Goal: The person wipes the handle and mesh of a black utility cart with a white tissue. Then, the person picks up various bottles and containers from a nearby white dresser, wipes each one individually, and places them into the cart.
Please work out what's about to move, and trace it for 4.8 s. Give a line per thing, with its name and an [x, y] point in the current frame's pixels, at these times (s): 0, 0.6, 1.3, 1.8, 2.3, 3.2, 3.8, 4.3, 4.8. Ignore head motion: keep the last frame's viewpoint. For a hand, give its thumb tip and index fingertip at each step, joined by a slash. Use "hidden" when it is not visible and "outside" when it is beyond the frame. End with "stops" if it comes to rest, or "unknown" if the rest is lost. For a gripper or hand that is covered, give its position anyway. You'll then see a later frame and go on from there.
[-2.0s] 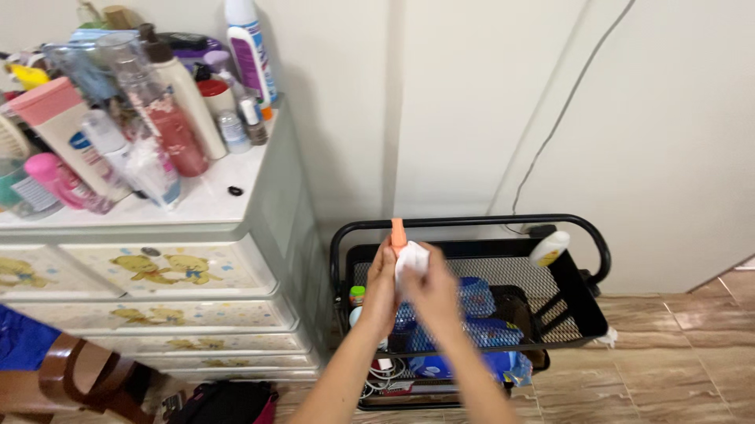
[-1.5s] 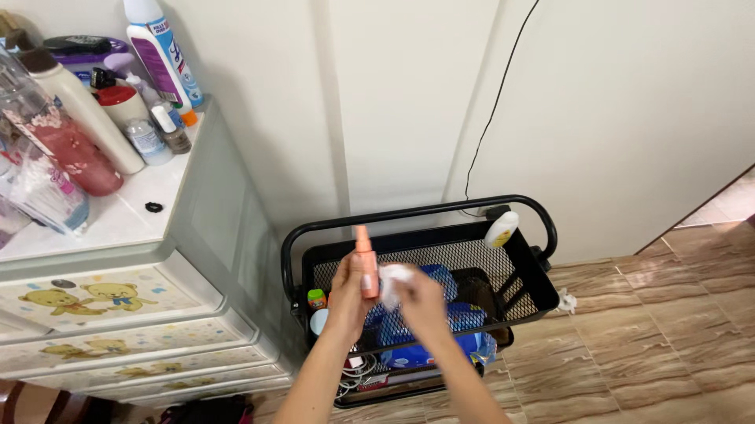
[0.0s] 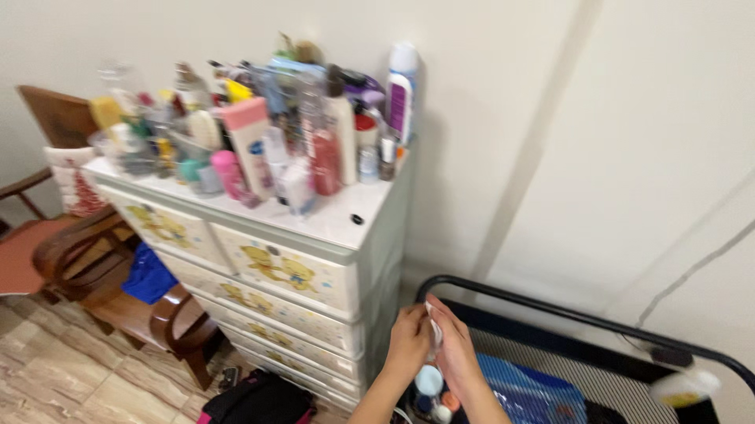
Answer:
white tissue: [434, 333] [352, 269] [568, 362] [611, 415] [600, 399] [474, 325] [389, 275] [353, 262] [443, 247]
clear bag of cotton swabs: [296, 186] [288, 172] [508, 332] [557, 404] [544, 386] [453, 384] stops
white spray bottle with black base: [276, 155] [276, 155] [276, 155] [276, 155] [276, 155] [276, 155] [276, 155] [275, 160] [452, 230]
left hand: [426, 318]/[427, 306] [297, 189]/[266, 174] [493, 316]/[501, 304] [559, 374]/[556, 376] [542, 367]/[539, 365] [441, 369]/[436, 363] [349, 223]/[346, 207] [294, 179]/[260, 152] [404, 235]/[443, 243]
right hand: [439, 315]/[429, 302] [363, 255]/[347, 238] [538, 330]/[534, 305] [582, 394]/[580, 394] [574, 383]/[579, 387] [434, 410]/[455, 398] [389, 242]/[380, 239] [363, 240]/[356, 225] [440, 293]/[427, 249]

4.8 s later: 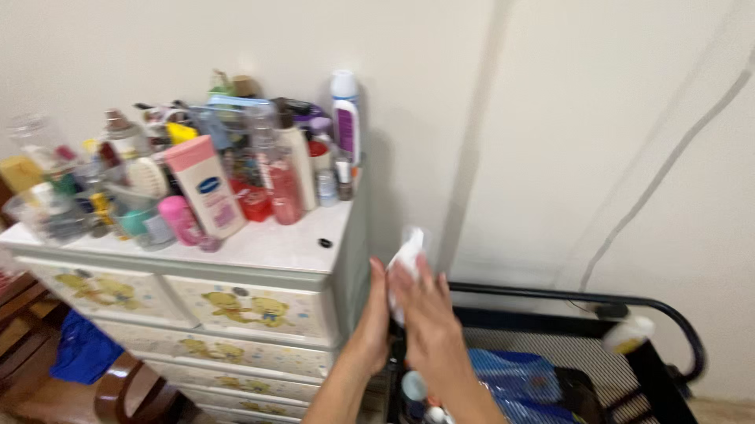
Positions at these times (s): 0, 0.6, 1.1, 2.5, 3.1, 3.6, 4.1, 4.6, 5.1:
white tissue: [406, 266] [581, 303] [578, 380] outside [549, 317] [382, 270] [367, 265] [436, 248] [463, 333]
white spray bottle with black base: [412, 250] [544, 345] [553, 338] [659, 413] hidden hidden hidden hidden [683, 418]
Vaseline lotion bottle with pink cap: [206, 187] [206, 187] [206, 187] [206, 187] [206, 187] [206, 187] [209, 163] [420, 239] [456, 298]
left hand: [370, 264]/[406, 263] [555, 333]/[554, 333] [569, 335]/[551, 324] outside/[641, 396] [512, 308]/[510, 295] [231, 225]/[188, 210] [226, 170]/[182, 150] [414, 218]/[414, 213] [434, 268]/[469, 282]
right hand: [412, 308]/[392, 271] [588, 315]/[589, 282] [585, 390]/[566, 382] outside [568, 314]/[548, 305] [400, 267]/[385, 257] [381, 261]/[370, 252] [437, 273]/[445, 244] [466, 350]/[466, 306]

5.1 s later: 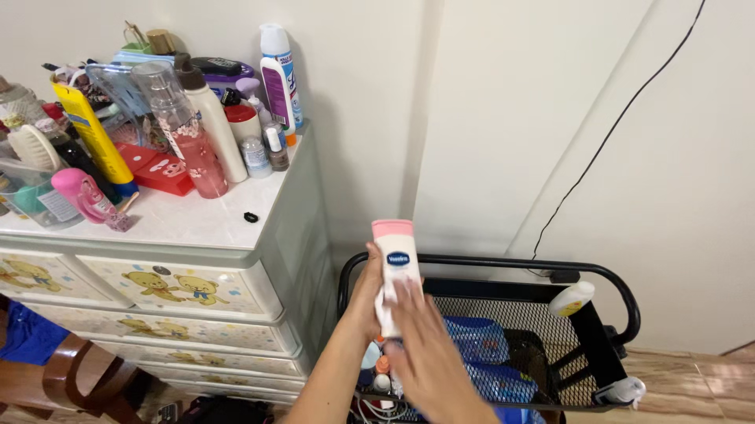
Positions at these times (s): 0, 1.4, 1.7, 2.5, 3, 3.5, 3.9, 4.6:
white tissue: [387, 316] [453, 267] [434, 274] [463, 328] [584, 299] [567, 292] hidden hidden
Vaseline lotion bottle with pink cap: [398, 273] [401, 315] [404, 326] [441, 297] [536, 278] [564, 272] [573, 287] [569, 292]
white bottle with yellow label: [571, 299] [571, 299] [571, 299] [571, 299] [566, 282] hidden hidden hidden
left hand: [370, 244]/[410, 257] [414, 308]/[395, 271] [403, 300]/[379, 262] [453, 285]/[438, 272] [552, 276]/[543, 258] [578, 269]/[574, 252] [586, 283]/[576, 268] [575, 284]/[542, 275]
right hand: [388, 334]/[392, 287] [452, 270]/[443, 253] [438, 275]/[424, 267] [463, 327]/[446, 323] [578, 299]/[589, 287] [582, 299]/[574, 282] [588, 320]/[579, 295] [582, 308]/[585, 281]

